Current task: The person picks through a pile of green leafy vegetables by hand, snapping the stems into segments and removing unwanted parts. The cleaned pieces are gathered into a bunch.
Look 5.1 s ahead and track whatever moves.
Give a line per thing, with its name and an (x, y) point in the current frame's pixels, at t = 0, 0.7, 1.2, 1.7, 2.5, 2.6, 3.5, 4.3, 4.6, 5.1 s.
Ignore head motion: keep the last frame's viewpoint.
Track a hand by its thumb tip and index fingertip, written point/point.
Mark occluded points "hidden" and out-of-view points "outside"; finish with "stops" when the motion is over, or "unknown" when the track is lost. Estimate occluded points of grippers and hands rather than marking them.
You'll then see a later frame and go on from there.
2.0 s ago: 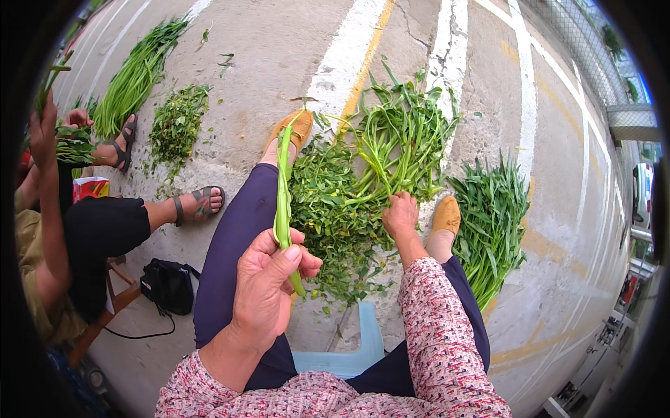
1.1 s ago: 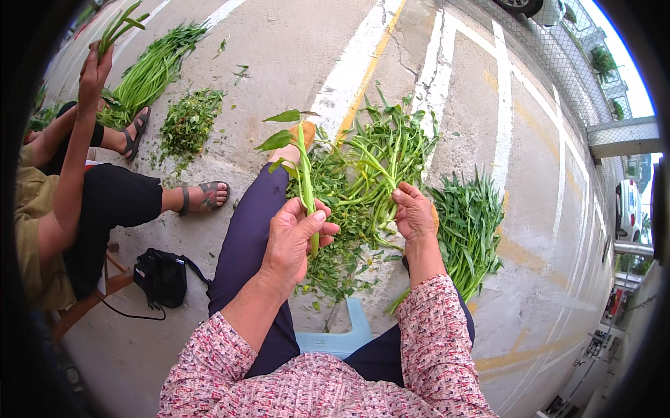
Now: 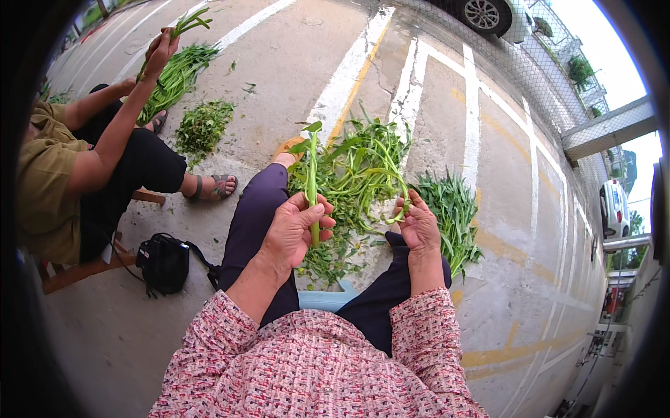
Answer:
bunch of green water spinach stems: (312, 186) (360, 189) (315, 195) (320, 234) (328, 245) (329, 245) (313, 248) (334, 237) (336, 238) (339, 257)
leafy water spinach stalk: (399, 180) (374, 192) (337, 194) (338, 223) (341, 231) (342, 231) (331, 234) hidden hidden hidden
left hand: (321, 205)/(324, 201) (371, 219)/(367, 212) (332, 234)/(330, 220) (333, 252)/(335, 247) (347, 266)/(346, 258) (348, 266)/(345, 258) (323, 248)/(331, 247) (333, 266)/(339, 258) (314, 272)/(313, 273) (320, 286)/(316, 287)
right hand: (408, 204)/(409, 190) (389, 205)/(392, 193) (368, 243)/(364, 235) (345, 279)/(334, 273) (354, 290)/(351, 282) (351, 289)/(350, 282) (363, 279)/(352, 271) (335, 301)/(336, 290) outside unknown

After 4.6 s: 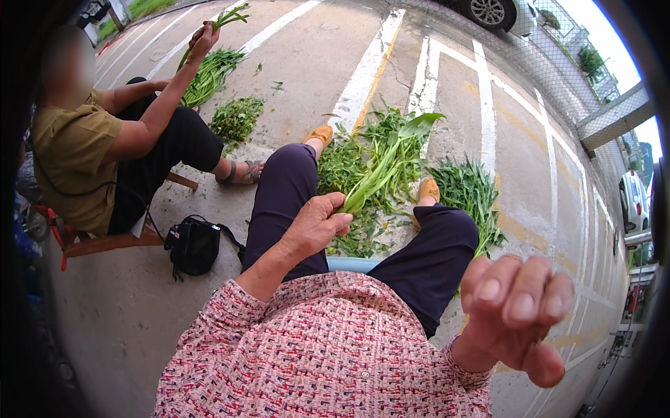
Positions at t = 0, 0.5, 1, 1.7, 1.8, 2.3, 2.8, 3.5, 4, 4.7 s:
bunch of green water spinach stems: (368, 185) (372, 201) (372, 204) (376, 211) (376, 212) (369, 228) (357, 224) (338, 226) (325, 221) (314, 221)
left hand: (349, 217)/(348, 219) (354, 229)/(350, 232) (357, 233)/(355, 234) (356, 237)/(357, 234) (351, 239)/(350, 233) (347, 226)/(355, 204) (334, 196)/(346, 192) (325, 188)/(336, 196) (299, 172)/(310, 181) (306, 176)/(313, 185)

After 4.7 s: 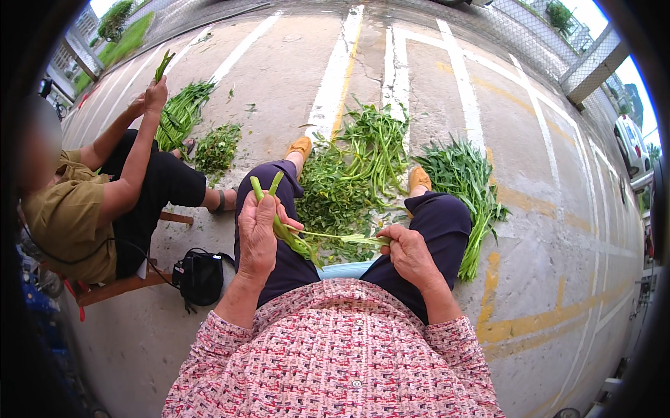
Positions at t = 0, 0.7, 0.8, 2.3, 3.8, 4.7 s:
left hand: (266, 195)/(277, 202) (279, 214)/(292, 216) (280, 215)/(292, 216) (266, 199)/(282, 210) (280, 201)/(293, 205) (252, 184)/(273, 193)
right hand: (393, 240)/(381, 236) (389, 229)/(377, 223) (390, 229)/(378, 223) (364, 233)/(361, 233) (371, 228)/(361, 222) (361, 231)/(352, 226)

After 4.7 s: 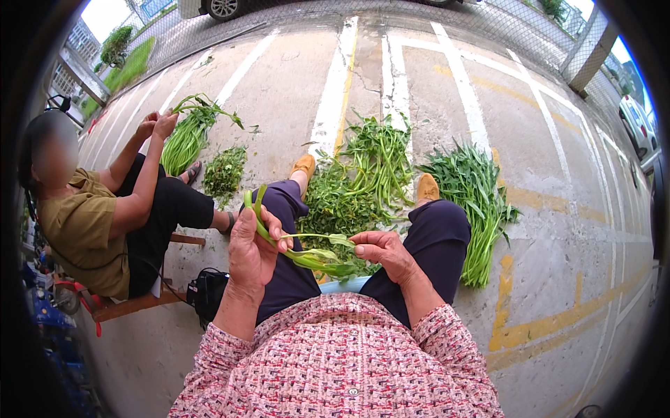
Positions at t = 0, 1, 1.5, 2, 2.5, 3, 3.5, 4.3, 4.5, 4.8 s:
bunch of green water spinach stems: (289, 252) (290, 259) (270, 252) (275, 257) (279, 258) (281, 257) (288, 262) (296, 265) (293, 266) (287, 260)
left hand: (245, 209)/(264, 216) (269, 228)/(282, 233) (226, 215)/(245, 218) (228, 215)/(248, 221) (235, 213)/(254, 221) (234, 215)/(255, 221) (246, 217)/(265, 227) (273, 231)/(290, 238) (277, 237)/(290, 236) (247, 222)/(268, 229)
right hand: (357, 247)/(350, 243) (365, 250)/(362, 254) (385, 223)/(384, 235) (376, 229)/(372, 230) (372, 240)/(362, 241) (370, 248)/(361, 249) (358, 255)/(351, 255) (359, 252)/(356, 254) (361, 251)/(358, 254) (384, 235)/(375, 240)

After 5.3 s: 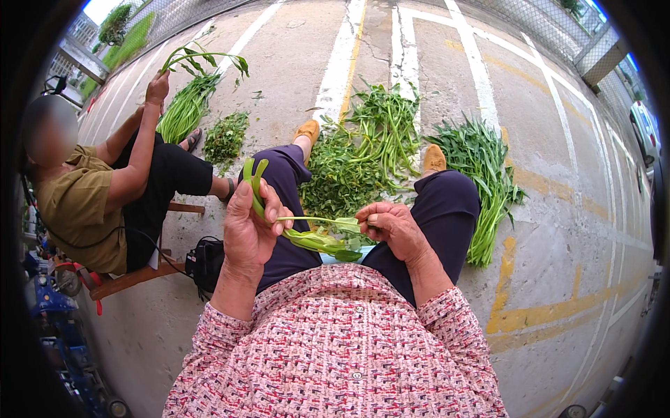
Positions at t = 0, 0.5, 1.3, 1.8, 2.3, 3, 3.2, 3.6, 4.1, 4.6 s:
bunch of green water spinach stems: (284, 231) (291, 231) (290, 232) (300, 234) (292, 234) (304, 235) (308, 239) (307, 237) (309, 234) (315, 236)
left hand: (240, 183)/(263, 191) (264, 189)/(284, 195) (261, 188)/(281, 196) (286, 200)/(299, 205) (270, 193)/(287, 196) (294, 202)/(306, 205) (300, 206)/(312, 207) (299, 201)/(310, 205) (307, 205)/(315, 208) (317, 207)/(324, 211)
right hand: (371, 216)/(360, 217) (362, 228)/(362, 233) (370, 220)/(358, 220) (362, 231)/(361, 235) (372, 221)/(362, 217) (360, 228)/(358, 230) (368, 220)/(366, 223) (361, 228)/(353, 232) (370, 222)/(366, 227) (358, 235)/(355, 240)

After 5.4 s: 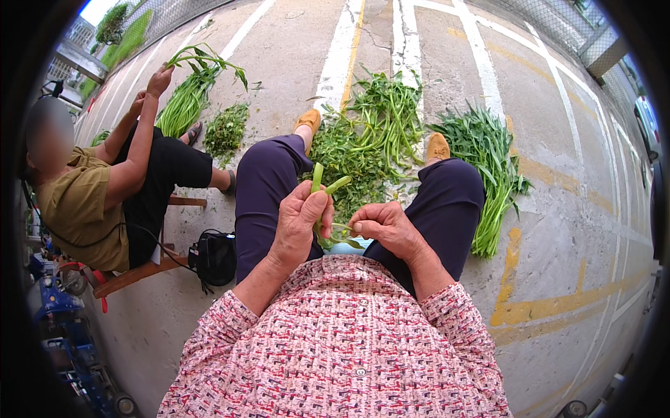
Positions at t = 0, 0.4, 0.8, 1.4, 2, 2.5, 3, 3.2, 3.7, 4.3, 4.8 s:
bunch of green water spinach stems: (318, 226) (318, 227) (321, 226) (326, 226) (323, 224) (326, 223) (330, 225) (326, 222) (333, 224) (327, 221) (307, 208)
left hand: (321, 191)/(329, 198) (320, 192)/(328, 198) (326, 191)/(333, 201) (332, 195)/(338, 201) (322, 186)/(334, 191) (323, 185)/(332, 192) (330, 190)/(336, 199) (327, 186)/(332, 196) (337, 188)/(335, 197) (328, 183)/(337, 186) (264, 163)/(283, 172)
right hand: (356, 225)/(350, 228) (359, 217)/(359, 218) (353, 223)/(350, 231) (368, 204)/(367, 207) (351, 222)/(347, 226) (355, 208)/(347, 211) (352, 212)/(354, 214) (356, 209)/(351, 213) (344, 223)/(345, 218) (373, 199)/(371, 206) (396, 189)/(393, 196)

